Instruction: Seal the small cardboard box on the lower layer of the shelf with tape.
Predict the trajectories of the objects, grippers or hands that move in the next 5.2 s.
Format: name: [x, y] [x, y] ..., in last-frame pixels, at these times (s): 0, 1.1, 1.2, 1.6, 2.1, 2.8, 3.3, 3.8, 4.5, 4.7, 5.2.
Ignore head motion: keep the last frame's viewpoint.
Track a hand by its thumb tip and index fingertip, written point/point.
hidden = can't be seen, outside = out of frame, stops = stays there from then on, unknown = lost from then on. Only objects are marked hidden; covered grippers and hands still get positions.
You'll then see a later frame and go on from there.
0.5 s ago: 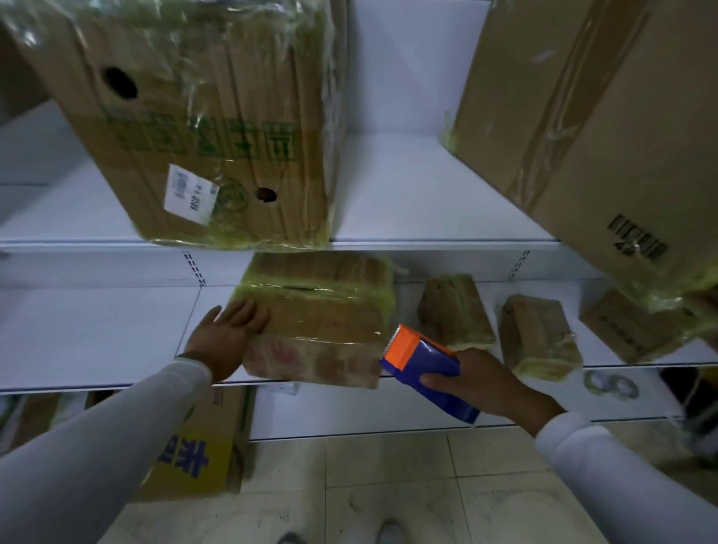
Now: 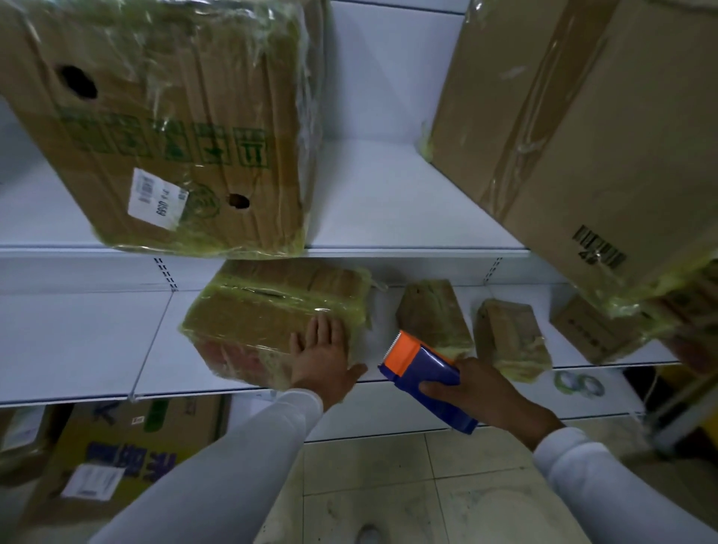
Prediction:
blue and orange tape dispenser: [424, 377] [331, 404] [324, 404] [281, 417] [285, 389] [304, 370] [303, 370] [304, 371] [322, 367] [392, 351] [389, 358]
left hand: [363, 359]/[333, 316] [227, 384]/[246, 340] [227, 379]/[243, 344] [234, 397]/[257, 386] [175, 378]/[184, 387] [204, 372]/[206, 380] [219, 372]/[214, 363] [252, 373]/[261, 330] [255, 365]/[269, 333] [245, 359]/[261, 327] [293, 353]/[287, 321]
right hand: [417, 383]/[432, 393] [323, 416]/[350, 419] [315, 417]/[342, 419] [270, 433]/[292, 417] [272, 400]/[289, 391] [287, 375]/[314, 367] [283, 375]/[310, 368] [285, 378]/[308, 368] [318, 376]/[332, 369] [385, 360]/[394, 361] [381, 368]/[381, 341]

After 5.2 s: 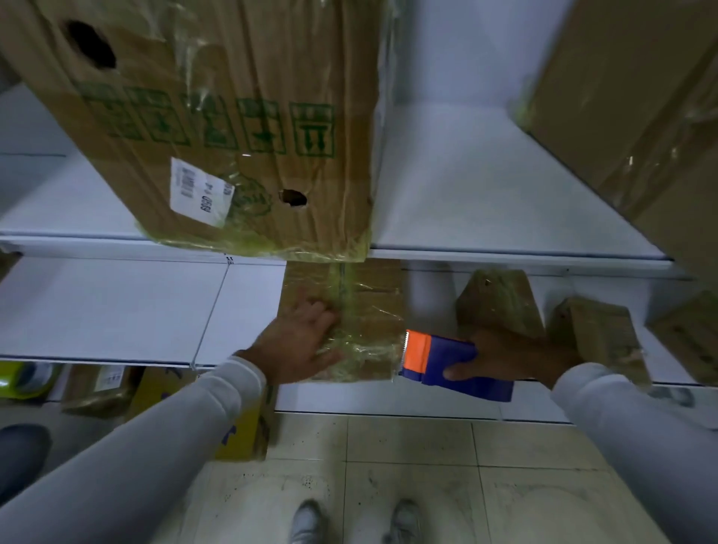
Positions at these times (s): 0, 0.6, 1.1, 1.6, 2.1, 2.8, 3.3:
blue and orange tape dispenser: [452, 365] [478, 377] [464, 376] [467, 370] [491, 372] [561, 198] [510, 163]
left hand: [346, 352]/[340, 313] [391, 349]/[393, 319] [398, 347]/[391, 304] [404, 342]/[381, 296] [405, 356]/[402, 317] [440, 320]/[437, 272] [475, 279]/[458, 224]
right hand: [442, 376]/[442, 343] [466, 385]/[476, 379] [451, 372]/[474, 377] [456, 371]/[489, 387] [483, 376]/[512, 396] [553, 197]/[615, 236] [491, 173]/[527, 172]

